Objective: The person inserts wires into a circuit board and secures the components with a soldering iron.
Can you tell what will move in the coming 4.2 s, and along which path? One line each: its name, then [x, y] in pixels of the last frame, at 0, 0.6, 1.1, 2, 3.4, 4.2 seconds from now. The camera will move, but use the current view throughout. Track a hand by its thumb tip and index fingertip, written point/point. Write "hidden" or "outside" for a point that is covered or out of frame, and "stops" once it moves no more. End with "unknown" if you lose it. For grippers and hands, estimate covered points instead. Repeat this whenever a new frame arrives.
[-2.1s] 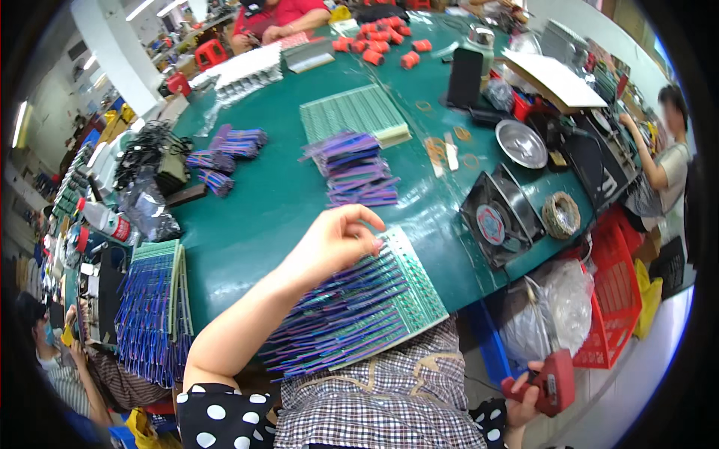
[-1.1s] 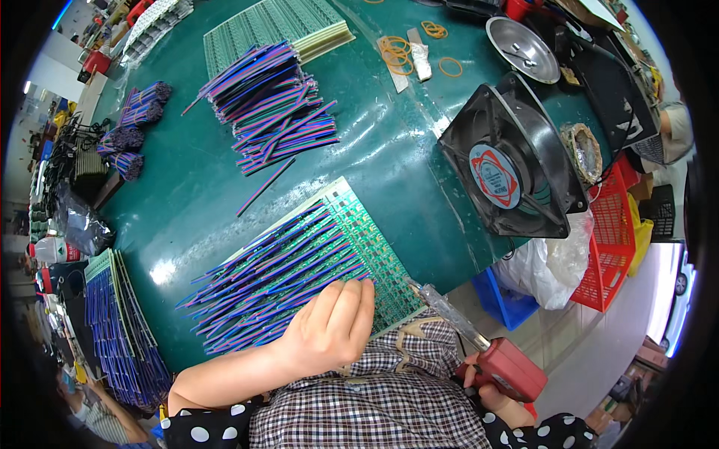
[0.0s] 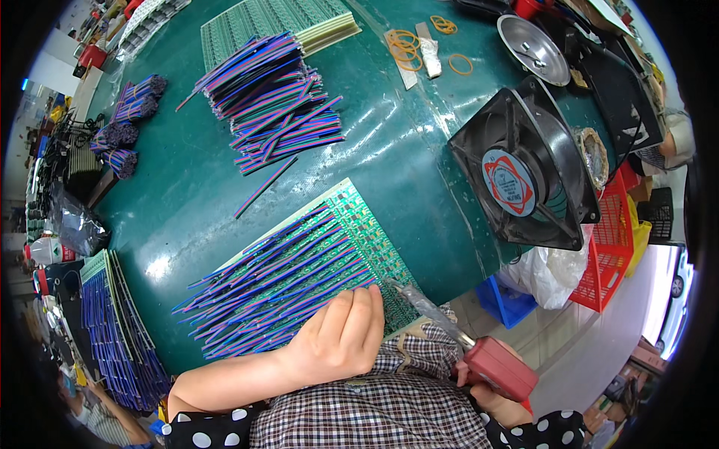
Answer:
red soldering gun: [492, 363] [488, 371] [494, 368] [512, 344] [514, 357] [492, 366]
purple-blue ribbon wire: [266, 187] [266, 187] [266, 187] [275, 166] hidden [375, 289]
left hand: [358, 307]/[369, 287] [360, 306]/[371, 289] [359, 305]/[370, 287] [268, 183]/[269, 163] [377, 329]/[390, 314] [363, 315]/[374, 296]
right hand: [455, 393]/[472, 351] [449, 399]/[472, 351] [449, 396]/[464, 366] [494, 371]/[483, 338] [491, 387]/[488, 342] [457, 391]/[469, 354]

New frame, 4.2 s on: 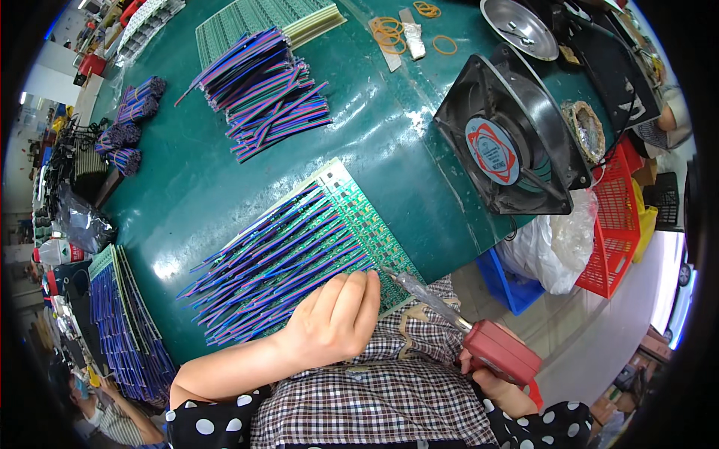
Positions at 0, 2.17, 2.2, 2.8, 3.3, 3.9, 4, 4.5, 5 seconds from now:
red soldering gun: [495, 349] [497, 350] [497, 350] [508, 353] [614, 237] [595, 295] [591, 296] [593, 307] [584, 327]
left hand: [359, 295]/[368, 275] [350, 295]/[364, 267] [350, 295]/[365, 268] [352, 290]/[362, 263] [351, 302]/[364, 274] [326, 94]/[318, 92] [319, 96]/[313, 98] [308, 236]/[307, 237] [319, 328]/[312, 320]
right hand: [459, 375]/[472, 337] [455, 379]/[470, 332] [453, 379]/[469, 332] [475, 379]/[477, 344] [591, 258]/[597, 241] [574, 300]/[587, 284] [570, 298]/[582, 282] [573, 308]/[588, 290] [565, 329]/[585, 311]

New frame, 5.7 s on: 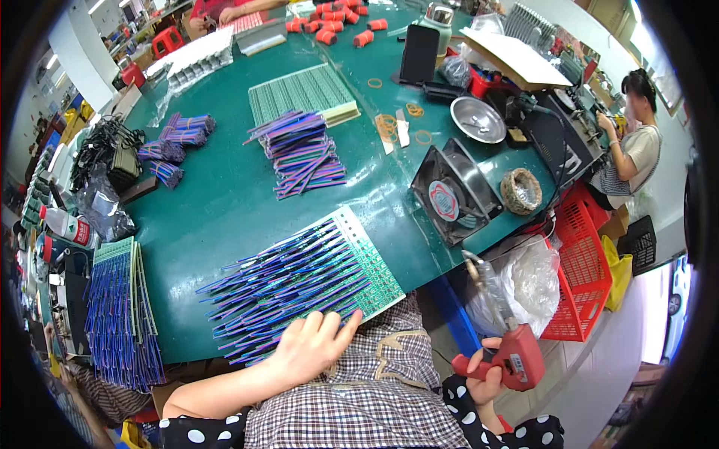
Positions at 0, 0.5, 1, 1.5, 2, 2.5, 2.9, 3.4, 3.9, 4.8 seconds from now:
red soldering gun: [518, 354] [485, 344] [480, 347] [484, 342] [470, 358] [464, 357] [458, 355] [459, 354] [464, 362] [481, 342]
left hand: [344, 339]/[357, 315] [336, 333]/[346, 308] [304, 338]/[332, 315] [351, 283]/[355, 277] [343, 303]/[356, 279] [342, 305]/[355, 281] [344, 300]/[354, 281] [345, 300]/[355, 282] [347, 297]/[356, 282] [321, 187]/[320, 174]
right hand: [493, 373]/[495, 339] [458, 364]/[458, 334] [450, 369]/[455, 335] [462, 364]/[458, 333] [433, 376]/[443, 353] [426, 382]/[443, 345] [424, 383]/[442, 343] [424, 380]/[443, 339] [429, 389]/[445, 352] [464, 363]/[467, 336]

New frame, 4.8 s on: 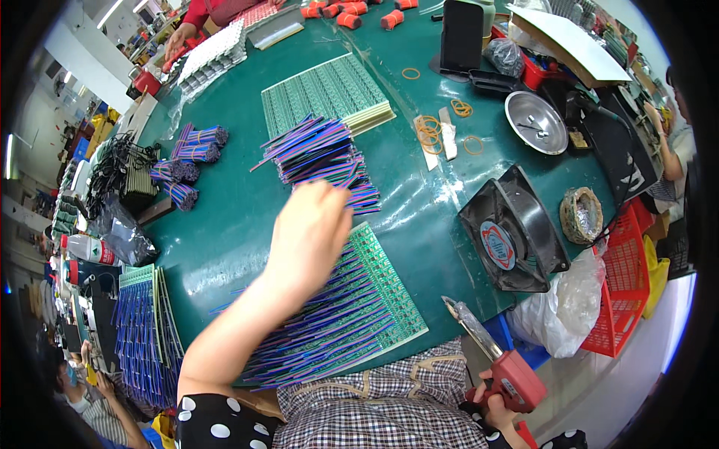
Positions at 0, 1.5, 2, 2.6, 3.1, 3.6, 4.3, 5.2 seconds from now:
red soldering gun: [513, 377] [518, 372] [515, 374] [509, 381] [512, 389] [508, 399] [497, 402] [490, 399]
purple-blue ribbon wire: [351, 182] [259, 221] [296, 255] [336, 287] [374, 317] [383, 329] [388, 324] [389, 323]
left hand: [346, 215]/[344, 200] [233, 193]/[241, 196] [289, 242]/[300, 242] [338, 287]/[340, 289] [373, 318]/[382, 311] [378, 345]/[388, 330] [372, 345]/[388, 327] [382, 337]/[385, 327]
right hand: [492, 400]/[501, 366] [491, 394]/[490, 370] [494, 392]/[495, 366] [486, 402]/[490, 374] [473, 408]/[494, 372] [469, 418]/[474, 407] [462, 426]/[479, 388] [449, 420]/[476, 383]

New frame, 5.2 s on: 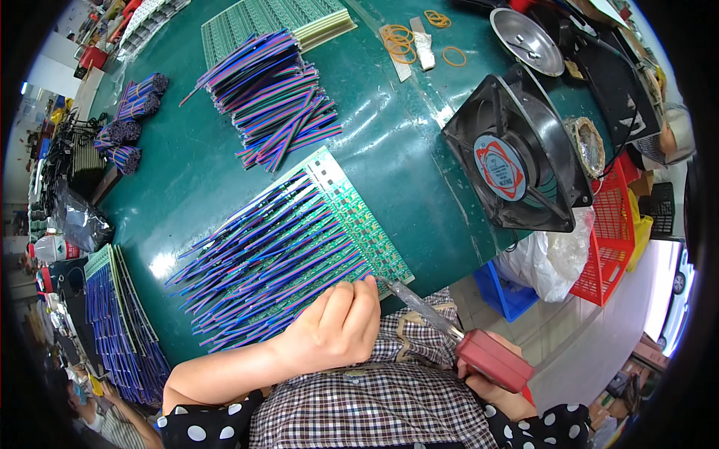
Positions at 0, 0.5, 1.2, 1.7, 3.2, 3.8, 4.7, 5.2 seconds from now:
red soldering gun: [489, 356] [490, 360] [484, 360] [482, 357] [531, 380] [610, 290] [605, 306] [538, 363]
left hand: [360, 293]/[362, 280] [354, 295]/[365, 281] [360, 292]/[360, 284] [360, 291]/[362, 283] [351, 293]/[358, 279] [362, 305]/[371, 282] [302, 105]/[296, 102] [363, 307]/[379, 289]
right hand: [446, 381]/[472, 338] [450, 385]/[474, 341] [448, 384]/[464, 343] [447, 379]/[468, 336] [480, 386]/[486, 365] [589, 292]/[600, 277] [590, 305]/[602, 281] [505, 384]/[508, 346]

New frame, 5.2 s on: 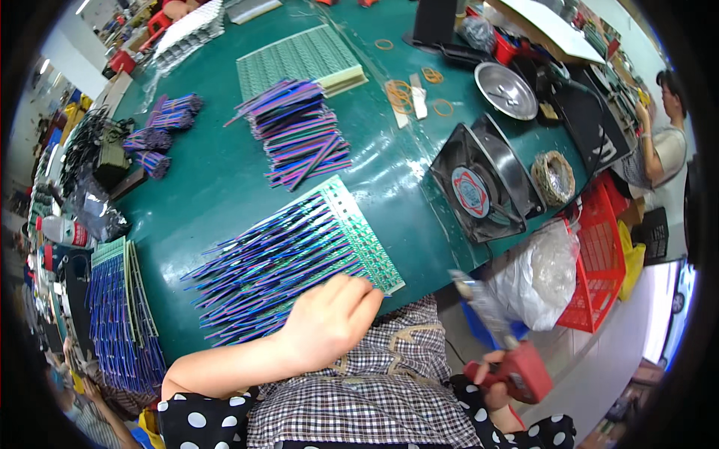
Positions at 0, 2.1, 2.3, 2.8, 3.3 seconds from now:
red soldering gun: [521, 368] [481, 380] [476, 376] [474, 375] [500, 364]
left hand: [360, 311]/[375, 295] [360, 315]/[369, 300] [358, 315]/[370, 297] [363, 313]/[367, 300] [364, 330]/[362, 275]
right hand: [490, 388]/[492, 356] [442, 405]/[462, 363] [441, 403]/[457, 361] [438, 399]/[455, 358] [465, 387]/[471, 356]

